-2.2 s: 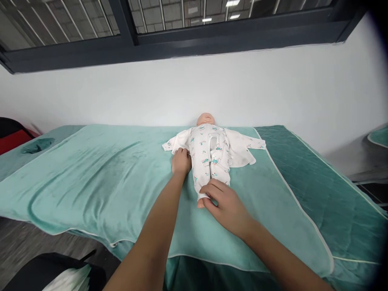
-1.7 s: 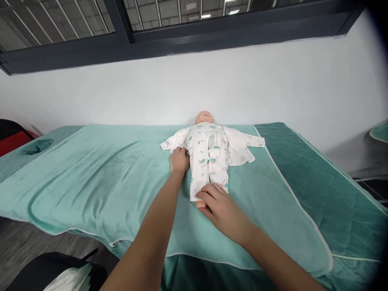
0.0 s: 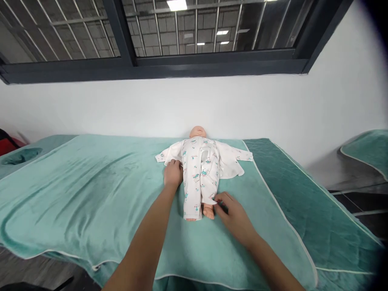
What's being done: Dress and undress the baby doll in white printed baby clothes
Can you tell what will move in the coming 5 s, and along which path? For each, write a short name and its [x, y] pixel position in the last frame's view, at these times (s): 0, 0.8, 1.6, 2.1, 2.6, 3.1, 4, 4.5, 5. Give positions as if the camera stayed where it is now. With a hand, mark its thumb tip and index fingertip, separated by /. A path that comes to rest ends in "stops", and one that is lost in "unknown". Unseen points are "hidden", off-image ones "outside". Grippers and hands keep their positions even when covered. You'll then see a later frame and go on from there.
left hand: [180, 165]/[181, 165] [180, 166]/[181, 165] [179, 166]/[181, 166] [181, 172]/[184, 168] [185, 185]/[189, 176] [197, 178]/[196, 160] [190, 174]/[191, 169] [186, 180]/[189, 184] [168, 170]/[165, 165]
right hand: [218, 204]/[215, 206] [211, 218]/[204, 211] [221, 181]/[217, 177] [216, 180]/[213, 168] [215, 181]/[211, 170] [213, 176]/[210, 167] [219, 179]/[216, 178] [222, 179]/[218, 181] [238, 171]/[241, 168]

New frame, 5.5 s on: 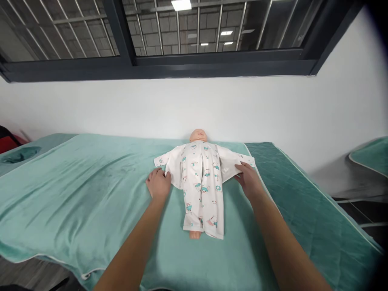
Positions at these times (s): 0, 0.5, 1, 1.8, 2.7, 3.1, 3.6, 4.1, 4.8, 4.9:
white printed baby shirt: [201, 163] [196, 157] [198, 155] [201, 158] stops
left hand: [167, 173]/[166, 176] [169, 163]/[169, 169] [191, 154]/[191, 159] [196, 136]/[197, 137] [199, 138]/[200, 141] [200, 138]/[201, 141] [199, 143]/[201, 140] [197, 143]/[199, 139] [196, 145]/[198, 141] [196, 145]/[199, 142]
right hand: [232, 164]/[232, 160] [214, 141]/[211, 145] [204, 143]/[208, 148] [205, 139]/[205, 142] [204, 140]/[201, 139] [202, 143]/[201, 141] stops

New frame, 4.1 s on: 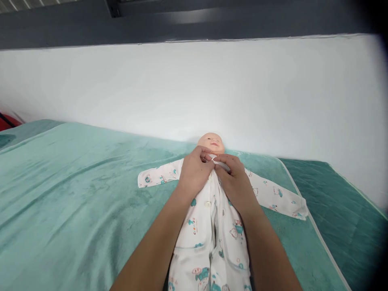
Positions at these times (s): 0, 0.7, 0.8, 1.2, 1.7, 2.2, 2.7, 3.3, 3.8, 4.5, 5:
left hand: [210, 163]/[213, 154] [208, 165]/[211, 159] [208, 165]/[213, 160] [210, 163]/[216, 164] [213, 161]/[213, 165] [209, 157]/[211, 161] [208, 167]/[215, 166] [208, 184]/[207, 184] [210, 181]/[212, 184] stops
right hand: [219, 166]/[214, 161] [217, 166]/[216, 162] [217, 166]/[216, 162] [223, 160]/[218, 164] [218, 163]/[212, 167] [216, 166]/[209, 171] [215, 176]/[211, 163] [222, 199]/[227, 187] [222, 189]/[222, 191] [227, 205]/[224, 193] [230, 191]/[227, 189]

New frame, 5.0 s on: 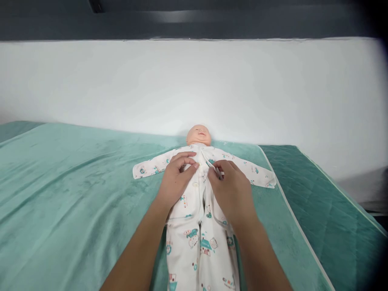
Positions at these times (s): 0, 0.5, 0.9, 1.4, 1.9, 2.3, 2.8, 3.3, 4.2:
left hand: [197, 164]/[198, 168] [197, 165]/[200, 169] [198, 163]/[200, 167] [200, 166]/[202, 169] [199, 167]/[203, 172] [199, 170]/[202, 173] [198, 169]/[199, 174] [198, 189]/[198, 191] [205, 182]/[201, 186]
right hand: [214, 170]/[212, 170] [211, 165]/[209, 166] [206, 170]/[206, 168] [207, 173]/[206, 167] [200, 179]/[205, 167] [199, 180]/[199, 168] [201, 183]/[204, 173] [206, 196]/[209, 201] [210, 180]/[216, 192]

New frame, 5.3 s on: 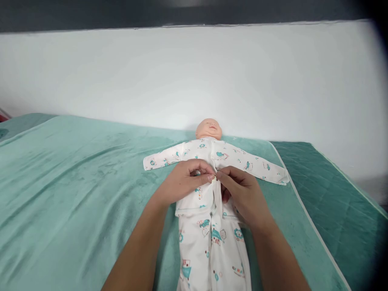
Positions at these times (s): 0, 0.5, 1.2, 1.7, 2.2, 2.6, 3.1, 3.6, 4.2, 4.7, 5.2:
left hand: [214, 176]/[215, 179] [215, 176]/[214, 178] [211, 178]/[212, 176] [209, 178]/[215, 175] [208, 176]/[212, 173] [210, 175]/[215, 174] [211, 173]/[213, 172] [203, 161]/[206, 160] [179, 150]/[177, 148] [162, 141]/[169, 152] [159, 141]/[160, 166]
right hand: [217, 172]/[218, 185] [218, 171]/[215, 184] [215, 172]/[217, 178] [214, 174]/[216, 177] [215, 173]/[216, 177] [215, 172]/[216, 176] [219, 170]/[218, 173] [228, 165]/[228, 165] [232, 166]/[234, 164] [275, 159]/[261, 182] [290, 159]/[274, 196]

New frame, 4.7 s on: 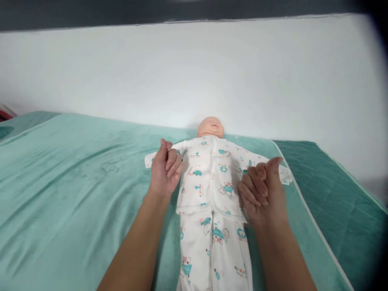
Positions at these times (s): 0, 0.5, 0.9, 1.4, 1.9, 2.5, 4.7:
left hand: [164, 139]/[170, 150] [160, 139]/[161, 164] [160, 140]/[158, 162] [169, 158]/[167, 145] [144, 163]/[151, 150] [168, 230]/[176, 210] unknown
right hand: [278, 157]/[264, 181] [294, 158]/[277, 195] [292, 160]/[282, 190] [265, 167]/[274, 154] [265, 178]/[277, 165] [259, 233]/[266, 204] unknown

